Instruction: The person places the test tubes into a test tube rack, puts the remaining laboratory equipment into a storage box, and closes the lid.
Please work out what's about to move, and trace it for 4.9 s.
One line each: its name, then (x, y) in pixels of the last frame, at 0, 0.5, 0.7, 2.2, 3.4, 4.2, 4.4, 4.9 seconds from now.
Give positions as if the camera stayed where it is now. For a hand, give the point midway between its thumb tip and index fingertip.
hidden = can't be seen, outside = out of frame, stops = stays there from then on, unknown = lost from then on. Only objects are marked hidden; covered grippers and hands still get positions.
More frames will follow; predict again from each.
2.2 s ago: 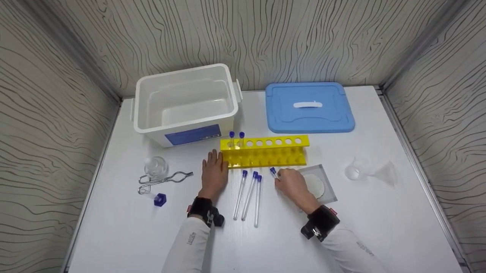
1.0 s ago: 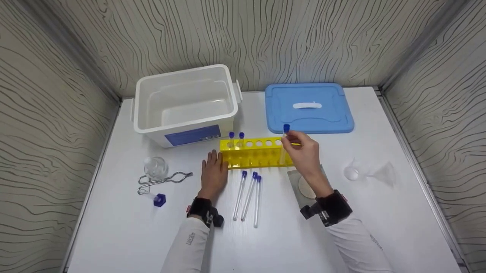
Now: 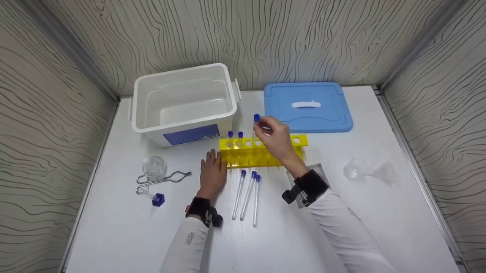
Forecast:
clear test tube with blue cap: (254, 133) (251, 136) (250, 139) (248, 145) stops
right hand: (260, 131) (256, 135) (255, 138) (256, 146) (262, 175) (262, 190) stops

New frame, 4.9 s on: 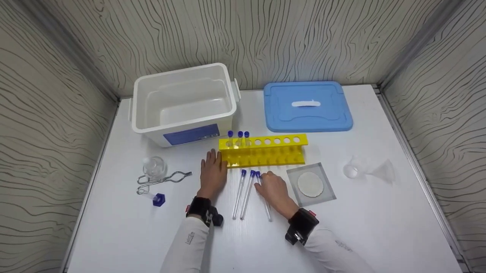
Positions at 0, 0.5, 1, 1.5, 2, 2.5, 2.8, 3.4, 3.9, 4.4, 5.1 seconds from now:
clear test tube with blue cap: (264, 196) (270, 189) (269, 176) (272, 157) (269, 143) (261, 136) (260, 137) (259, 140) (258, 142) stops
right hand: (265, 190) (267, 186) (263, 174) (270, 153) (272, 139) (267, 135) (265, 135) (265, 139) (265, 141) (265, 143) (268, 143)

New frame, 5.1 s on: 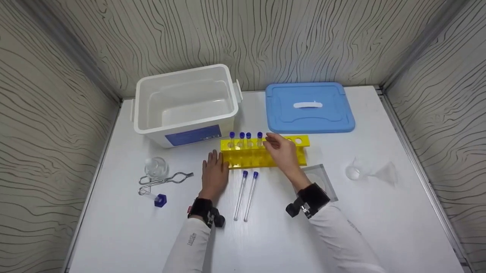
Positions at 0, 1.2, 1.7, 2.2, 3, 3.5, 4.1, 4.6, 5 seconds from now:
clear test tube with blue cap: (251, 196) (251, 196) (251, 196) (250, 196) (266, 195) (268, 189) (276, 167) (276, 156) (278, 143)
right hand: (270, 145) (264, 173) (260, 181) (258, 186) (264, 190) (263, 187) (270, 166) (277, 151) (282, 140)

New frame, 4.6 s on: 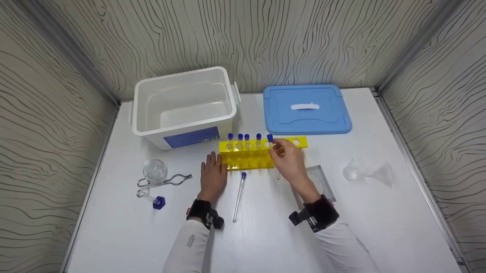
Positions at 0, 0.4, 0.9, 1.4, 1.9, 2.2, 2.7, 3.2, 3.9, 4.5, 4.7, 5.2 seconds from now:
clear test tube with blue cap: (274, 157) (276, 144) (275, 137) (272, 137) (271, 140) (269, 142) (269, 145) stops
right hand: (275, 152) (280, 141) (281, 136) (278, 136) (277, 140) (276, 142) (275, 145) (275, 146) (280, 144) (268, 160) (260, 169) (254, 181)

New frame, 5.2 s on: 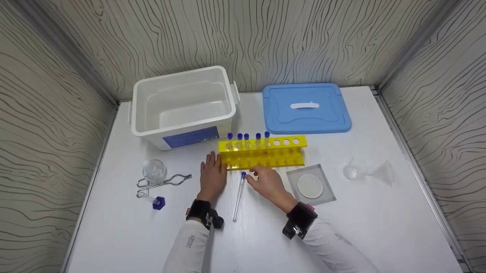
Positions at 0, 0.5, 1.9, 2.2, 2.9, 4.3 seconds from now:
clear test tube with blue cap: (239, 196) (239, 197) (256, 187) (257, 178) (281, 151) (283, 133)
right hand: (254, 180) (249, 187) (251, 185) (252, 177) (280, 147) (290, 132)

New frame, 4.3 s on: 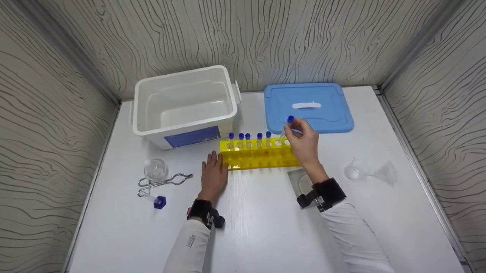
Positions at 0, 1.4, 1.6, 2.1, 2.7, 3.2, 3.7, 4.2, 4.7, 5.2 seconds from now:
clear test tube with blue cap: (249, 146) (249, 146) (249, 146) (249, 146) (249, 146) (249, 146) (254, 145) (261, 143) (262, 143) (273, 141)
clear test tube with blue cap: (259, 146) (259, 146) (259, 146) (259, 146) (259, 146) (259, 146) (265, 144) (271, 143) (271, 142) (282, 140)
clear test tube with blue cap: (268, 145) (268, 145) (268, 145) (268, 145) (268, 145) (268, 145) (274, 143) (280, 142) (281, 141) (292, 139)
clear test tube with blue cap: (284, 133) (279, 143) (279, 144) (278, 145) (278, 145) (278, 145) (284, 142) (290, 141) (290, 139) (302, 138)
yellow test tube rack: (264, 152) (264, 152) (264, 152) (264, 152) (264, 152) (264, 152) (269, 151) (274, 150) (276, 149) (286, 148)
right hand: (291, 132) (286, 144) (285, 145) (291, 146) (287, 150) (284, 154) (291, 151) (297, 149) (298, 149) (308, 147)

